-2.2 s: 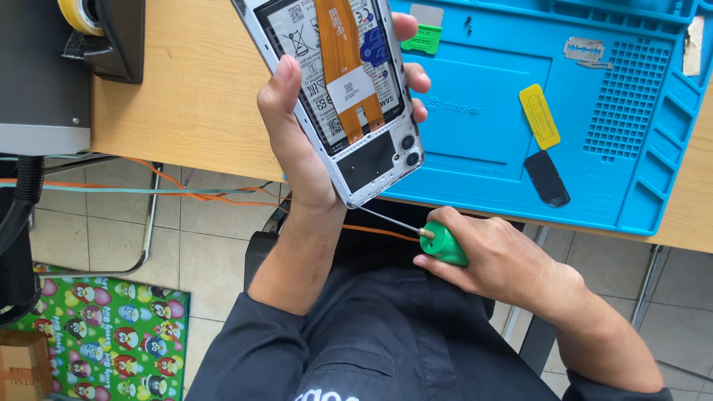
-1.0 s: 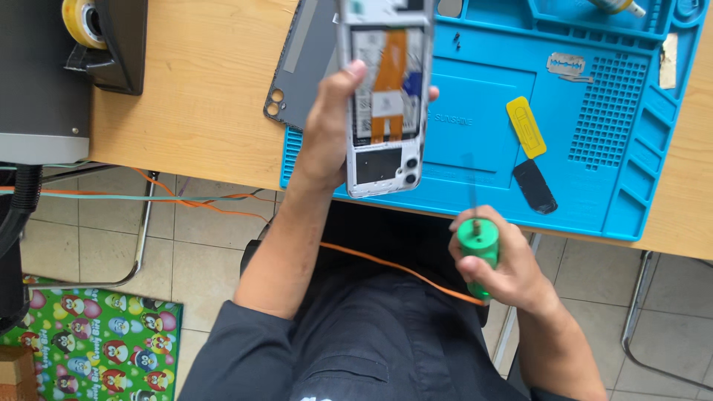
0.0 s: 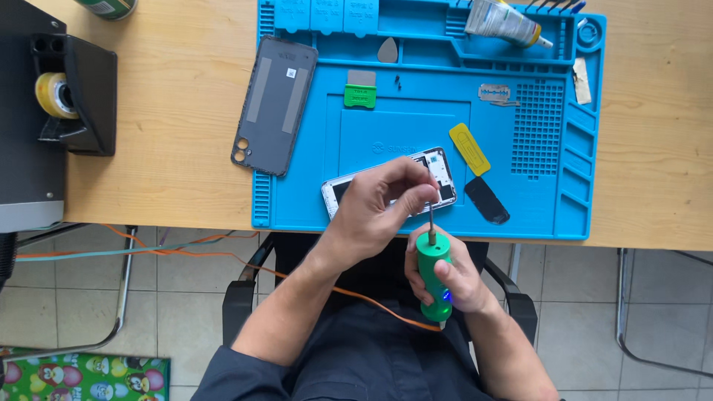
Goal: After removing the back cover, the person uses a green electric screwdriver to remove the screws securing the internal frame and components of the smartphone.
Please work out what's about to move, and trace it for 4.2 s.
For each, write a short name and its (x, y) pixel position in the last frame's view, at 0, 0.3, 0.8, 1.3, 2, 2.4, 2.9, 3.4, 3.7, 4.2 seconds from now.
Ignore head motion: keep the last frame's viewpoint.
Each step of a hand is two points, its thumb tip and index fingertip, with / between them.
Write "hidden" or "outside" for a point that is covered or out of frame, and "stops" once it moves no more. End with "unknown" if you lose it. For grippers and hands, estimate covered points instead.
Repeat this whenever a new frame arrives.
opened smartphone: (390, 187) (390, 187) (390, 187) (390, 187) (390, 187) (390, 187) (414, 189) (385, 218) (383, 218) (402, 214)
green electric screwdriver: (435, 267) (422, 263) (428, 252) (453, 257) (459, 253) (458, 254) (504, 266) (527, 222) (475, 216) (468, 225)
left hand: (435, 194)/(436, 192) (411, 170)/(412, 177) (413, 138)/(419, 149) (389, 78)/(390, 84) (386, 85)/(402, 73) (389, 79)/(407, 75) (403, 229)/(406, 162) (366, 238)/(422, 255) (371, 268)/(418, 250) (422, 264)/(437, 233)
right hand: (437, 269)/(407, 252) (413, 272)/(398, 248) (410, 261)/(406, 235) (434, 260)/(432, 241) (442, 257)/(440, 238) (440, 257)/(439, 238) (495, 268)/(496, 240) (501, 249)/(524, 210) (457, 236)/(477, 209) (447, 242)/(471, 221)

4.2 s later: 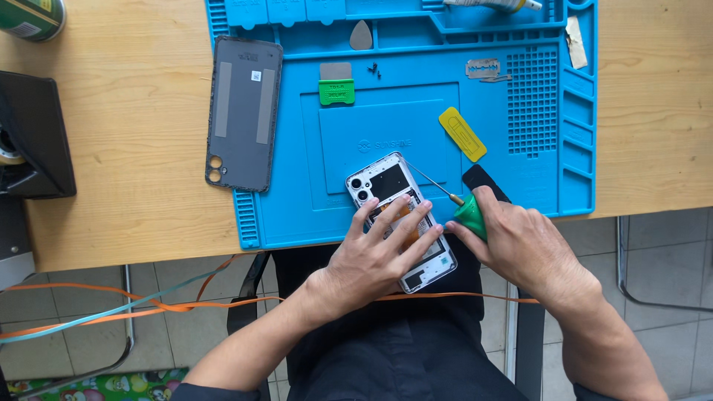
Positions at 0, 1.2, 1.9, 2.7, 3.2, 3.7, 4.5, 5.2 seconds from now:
opened smartphone: (401, 223) (412, 216) (412, 216) (391, 226) (364, 223) stops
green electric screwdriver: (470, 216) (481, 226) (469, 225) (481, 186) (489, 193) (486, 194) (465, 183) (444, 178)
left hand: (427, 264)/(439, 231) (441, 247)/(444, 226) (438, 244)/(445, 224) (403, 266)/(415, 246) (367, 271)/(382, 249) stops
right hand: (450, 237)/(473, 210) (456, 245)/(487, 226) (448, 242)/(474, 223) (468, 213)/(487, 177) (474, 223)/(492, 181) (470, 219)/(489, 183) (451, 211)/(465, 176) (433, 207)/(445, 171)

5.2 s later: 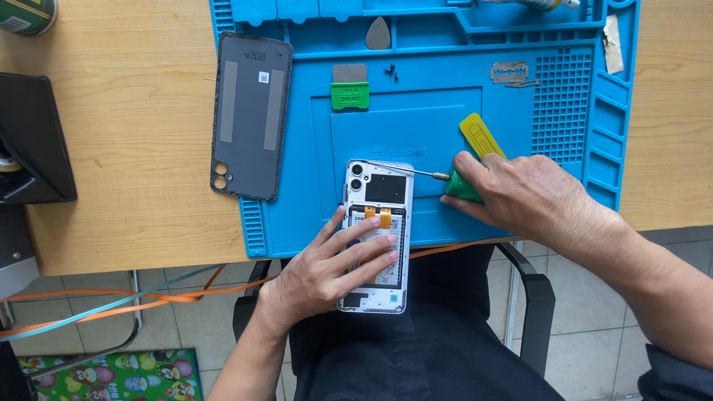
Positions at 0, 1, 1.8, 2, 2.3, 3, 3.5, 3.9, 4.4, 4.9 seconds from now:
opened smartphone: (375, 236) (379, 237) (389, 201) (389, 200) (391, 197) (380, 207) stops
green electric screwdriver: (461, 185) (475, 169) (535, 214) (537, 212) (534, 213) (505, 290) (540, 250) (533, 241) (527, 233) (522, 228)
left hand: (378, 282)/(393, 259) (377, 279)/(399, 263) (334, 219)/(393, 228) (314, 228)/(386, 233) (409, 251)/(409, 183) (413, 286)/(403, 291) (311, 228)/(320, 232) (341, 237)/(339, 231) (345, 232)/(339, 225) (347, 233)/(353, 228)
right hand: (449, 215)/(463, 176) (458, 205)/(477, 163) (509, 237)/(519, 207) (511, 234)/(522, 204) (508, 242)/(524, 205) (488, 327)/(487, 276) (511, 285)/(536, 241) (506, 264)/(538, 239) (502, 256)/(529, 224) (498, 257)/(523, 218)

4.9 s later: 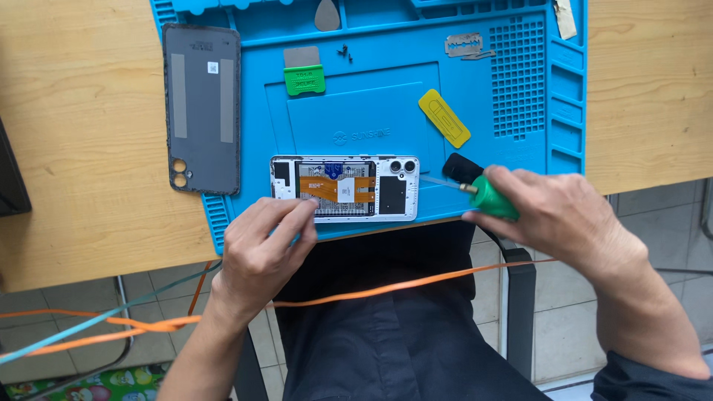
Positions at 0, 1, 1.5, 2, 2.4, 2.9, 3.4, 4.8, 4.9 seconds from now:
green electric screwdriver: (491, 198) (500, 205) (500, 196) (491, 184) (489, 175) (495, 173) (488, 172) stops
left hand: (313, 215)/(317, 209) (295, 106)/(291, 114) (332, 57)/(340, 45) (339, 52)/(350, 37) (329, 45)/(357, 25) (338, 43)/(349, 30) (341, 54)/(354, 32) (361, 229)/(356, 167) (361, 230)/(356, 168)
right hand: (470, 229)/(491, 188) (479, 236)/(496, 194) (476, 225)/(502, 188) (472, 211)/(496, 176) (474, 204)/(491, 168) (480, 201)/(499, 167) (472, 200)/(489, 164) stops

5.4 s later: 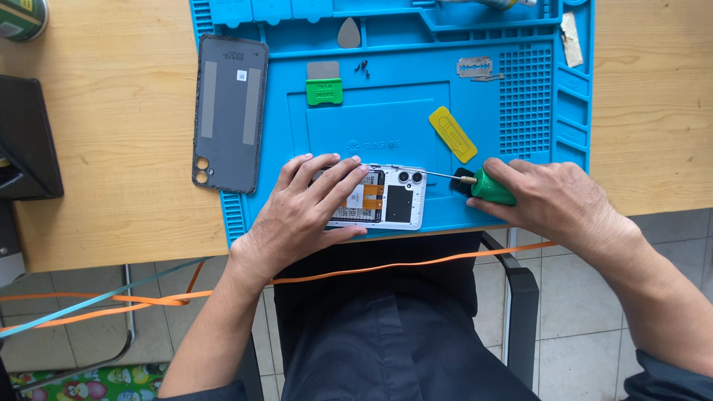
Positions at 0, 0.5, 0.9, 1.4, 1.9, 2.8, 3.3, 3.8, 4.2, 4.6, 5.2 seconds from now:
green electric screwdriver: (491, 188) (508, 194) (514, 203) (443, 251) (456, 227) (517, 204) (519, 204) (521, 204) (523, 204) (482, 201) (470, 193)
left hand: (366, 234)/(365, 174) (363, 233)/(365, 174) (362, 234)/(366, 175) (381, 229)/(382, 225) (366, 153)/(379, 161) (370, 58)/(363, 55) (369, 68)/(367, 60) (367, 68)/(366, 61) (363, 49)/(359, 45) (361, 195)/(358, 143) (341, 231)/(328, 169)
right hand: (475, 214)/(494, 181) (490, 220)/(509, 188) (491, 232)/(514, 195) (422, 279)/(421, 240) (431, 255)/(441, 214) (499, 213)/(493, 191) (506, 213)/(496, 189) (506, 214)/(497, 189) (508, 214)/(500, 190) (463, 228)/(491, 200) (453, 221)/(474, 186)

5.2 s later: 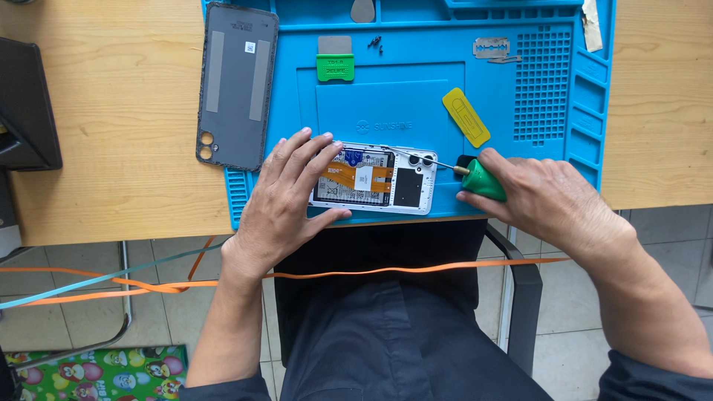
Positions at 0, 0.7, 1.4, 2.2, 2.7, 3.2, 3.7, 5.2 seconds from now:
green electric screwdriver: (481, 182) (468, 181) (461, 221) (493, 191) (482, 182) (481, 181) (490, 197) (571, 137)
left hand: (349, 216)/(338, 151) (349, 216)/(336, 150) (359, 206)/(360, 189) (299, 139)/(307, 137) (302, 147)/(307, 135) (320, 150)/(321, 132) (387, 186)/(380, 178) (402, 211)/(408, 140)
right hand: (462, 209)/(485, 174) (450, 208)/(472, 170) (443, 248)/(466, 212) (474, 222)/(500, 184) (462, 208)/(485, 173) (462, 207)/(484, 172) (466, 227)/(487, 186) (548, 138)/(560, 143)

